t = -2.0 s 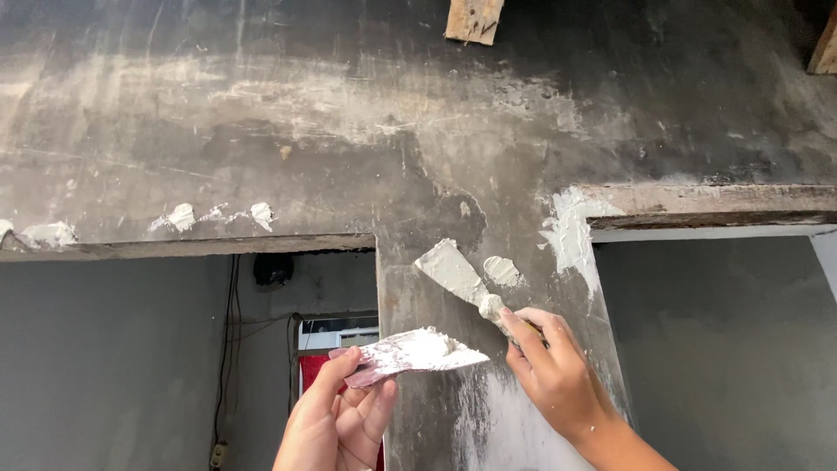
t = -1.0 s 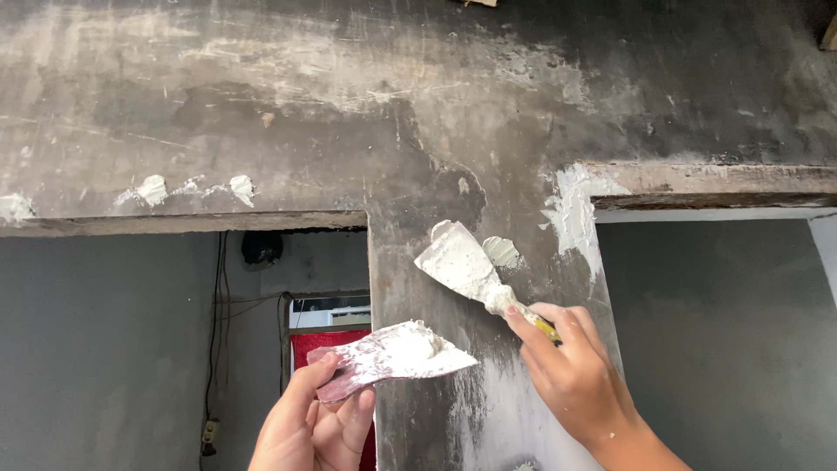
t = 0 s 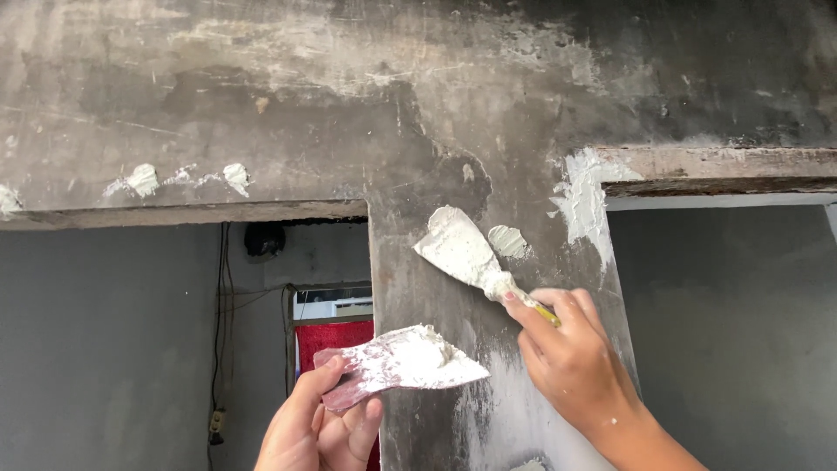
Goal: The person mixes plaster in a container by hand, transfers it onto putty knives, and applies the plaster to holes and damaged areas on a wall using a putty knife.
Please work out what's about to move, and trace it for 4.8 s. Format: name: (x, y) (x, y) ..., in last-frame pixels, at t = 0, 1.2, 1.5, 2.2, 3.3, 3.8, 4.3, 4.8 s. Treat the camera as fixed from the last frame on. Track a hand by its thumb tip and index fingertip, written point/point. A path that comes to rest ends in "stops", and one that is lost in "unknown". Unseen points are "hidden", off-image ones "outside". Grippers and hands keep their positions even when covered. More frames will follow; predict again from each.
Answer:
maroon plastic scraper: (398, 362) (406, 372) (408, 361) (402, 269) (384, 280) (381, 282) (369, 287) (365, 304)
yellow-handled putty knife: (493, 280) (499, 278) (507, 281) (498, 263) (492, 276) (493, 274) (493, 269) (478, 263)
left hand: (334, 357)/(355, 362) (342, 366)/(362, 368) (343, 352)/(365, 356) (337, 268)/(352, 282) (316, 277)/(332, 291) (309, 280)/(326, 294) (295, 288)/(311, 300) (292, 303)/(308, 313)
right hand: (527, 331)/(507, 295) (531, 328)/(514, 294) (535, 329)/(520, 299) (530, 315)/(514, 286) (520, 332)/(504, 296) (522, 328)/(506, 295) (521, 323)/(507, 290) (511, 314)/(493, 281)

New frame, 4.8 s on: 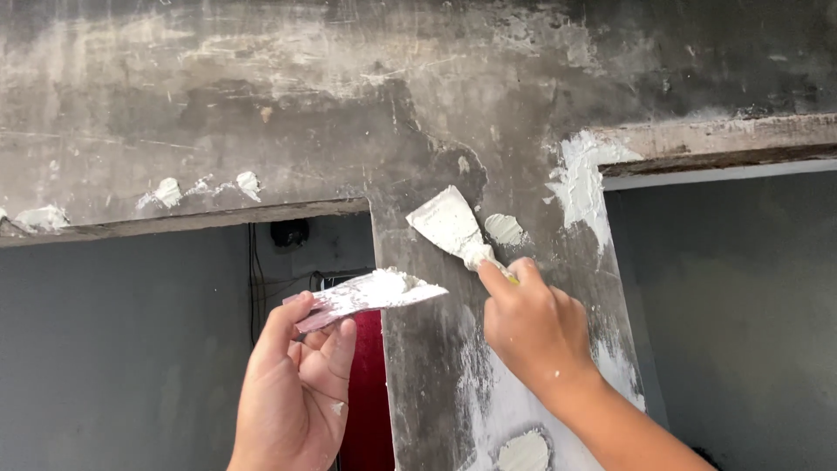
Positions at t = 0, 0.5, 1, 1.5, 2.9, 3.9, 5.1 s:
maroon plastic scraper: (366, 294) (359, 335) (441, 441) (462, 463) outside outside outside
yellow-handled putty knife: (473, 251) (535, 312) (554, 440) outside outside outside outside
left hand: (301, 296)/(317, 304) (297, 349)/(312, 346) (380, 449)/(403, 435) outside/(430, 461) outside outside outside
right hand: (506, 298)/(489, 268) (561, 371)/(560, 335) outside outside outside outside outside

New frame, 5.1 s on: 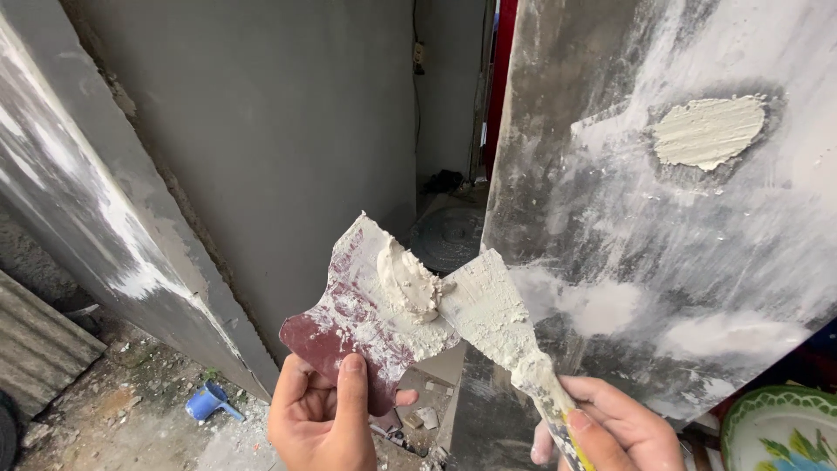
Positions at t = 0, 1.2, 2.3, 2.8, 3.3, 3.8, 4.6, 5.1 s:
maroon plastic scraper: (370, 310) (224, 333) (70, 367) (73, 346) (73, 330) (92, 350) (106, 362) (99, 364)
yellow-handled putty knife: (527, 366) (374, 347) (216, 351) (206, 317) (215, 299) (211, 322) (182, 345) (169, 346)
left hand: (348, 356)/(346, 338) (206, 373)/(208, 356) (54, 408)/(56, 396) (68, 382)/(71, 377) (73, 363)/(75, 364) (92, 378)/(94, 378) (91, 389)/(94, 387) (88, 387)/(88, 386)
right hand: (575, 411)/(552, 383) (404, 376)/(393, 360) (240, 362)/(235, 359) (237, 321)/(223, 324) (244, 300)/(231, 305) (232, 319)/(225, 331) (194, 346)/(191, 360) (181, 348)/(178, 362)

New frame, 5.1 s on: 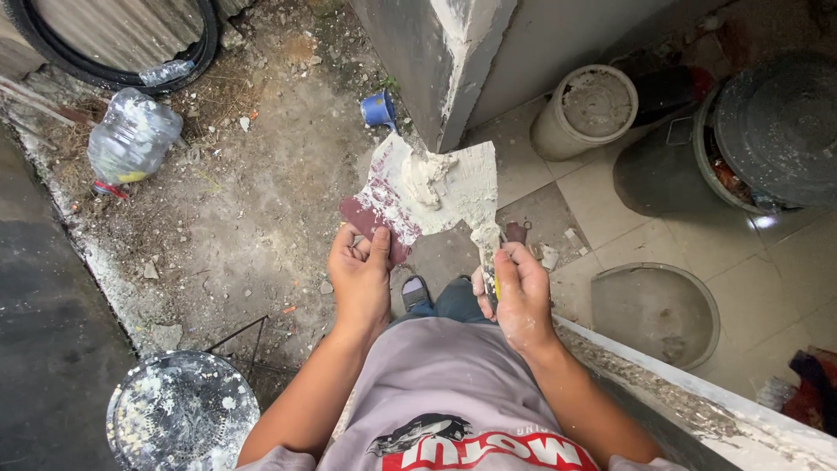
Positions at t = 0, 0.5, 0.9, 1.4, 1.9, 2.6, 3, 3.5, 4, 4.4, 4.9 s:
maroon plastic scraper: (398, 198) (413, 130) (427, 111) (434, 105) (418, 89) (422, 80) (427, 79) (423, 70) (409, 73) stops
yellow-handled putty knife: (484, 230) (502, 161) (516, 139) (520, 135) (498, 124) (487, 107) (485, 95) (474, 77) (462, 50) (464, 40) (461, 42)
left hand: (383, 229)/(382, 223) (402, 167)/(399, 158) (418, 144)/(414, 133) (427, 139)/(424, 131) (405, 113)/(403, 105) (409, 103)/(408, 98) (414, 96)/(413, 93) (406, 84)/(405, 83) (394, 84)/(393, 82) stops
right hand: (501, 251)/(489, 265) (519, 179)/(505, 192) (533, 154)/(519, 167) (537, 150)/(524, 161) (508, 133)/(500, 146) (495, 117)/(483, 129) (490, 103)/(480, 116) (474, 86)/(464, 93) (461, 52)/(452, 59) (460, 47)/(457, 53) (458, 46)/(454, 50)

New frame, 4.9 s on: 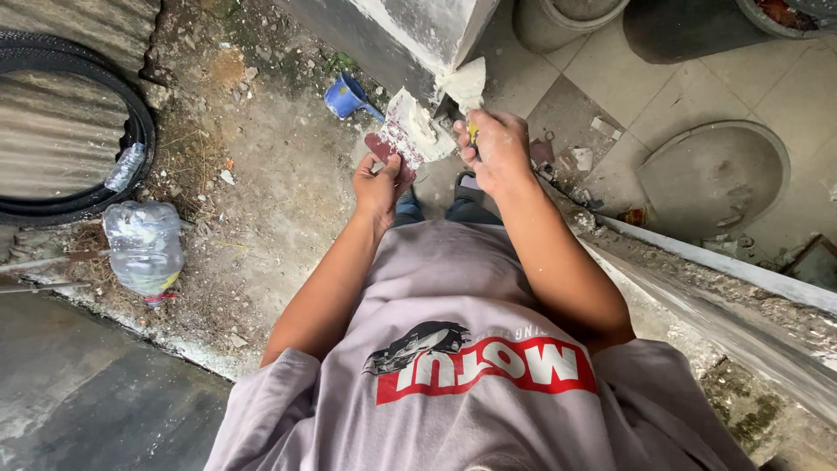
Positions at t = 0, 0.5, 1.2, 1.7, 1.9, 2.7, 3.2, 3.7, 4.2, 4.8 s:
maroon plastic scraper: (408, 135) (408, 134) (406, 127) (400, 125) (399, 125) (398, 124) (404, 124) (407, 119) (411, 116) (412, 127)
yellow-handled putty knife: (471, 107) (470, 108) (472, 113) (466, 112) (462, 114) (466, 113) (469, 103) (474, 96) (483, 89) (493, 103)
right hand: (471, 115)/(466, 119) (473, 115)/(467, 119) (481, 123)/(475, 124) (477, 117)/(474, 118) (473, 114)/(471, 116) (477, 117)/(473, 116) (480, 110)/(477, 111) (482, 104)/(477, 104) (482, 103)/(485, 101) (488, 114)/(492, 111)

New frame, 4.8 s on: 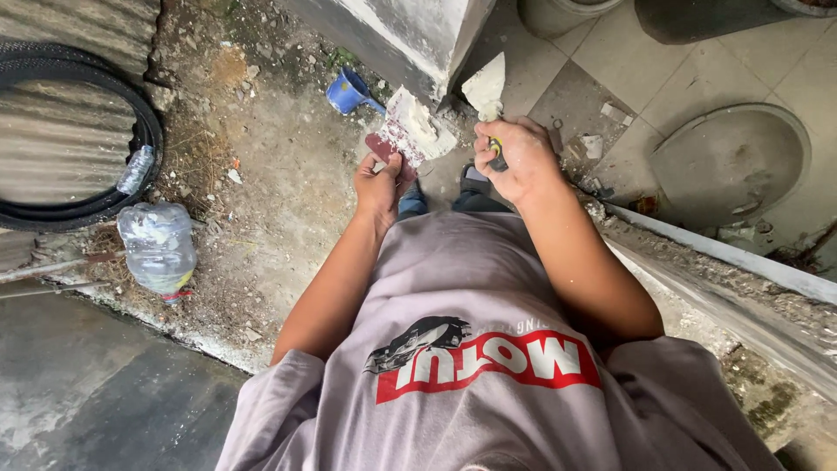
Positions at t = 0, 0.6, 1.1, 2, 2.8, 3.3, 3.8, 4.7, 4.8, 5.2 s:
yellow-handled putty knife: (488, 111) (472, 118) (464, 117) (456, 114) (463, 108) (470, 139) (470, 157) (531, 183) (518, 189) (503, 192)
left hand: (398, 153)/(396, 156) (393, 158)/(393, 160) (391, 157)/(389, 158) (385, 158)/(384, 158) (384, 162)/(383, 163) (379, 156)/(379, 157) (387, 153)/(387, 153) (399, 167)/(398, 160) (404, 169)/(401, 162) (419, 171)/(416, 161)
right hand: (483, 123)/(487, 120) (473, 120)/(472, 116) (470, 121)/(464, 117) (467, 118)/(455, 123) (480, 110)/(469, 115) (476, 153)/(476, 153) (474, 185)/(484, 177) (539, 203)/(540, 198) (533, 204)/(532, 205) (518, 204)/(511, 211)

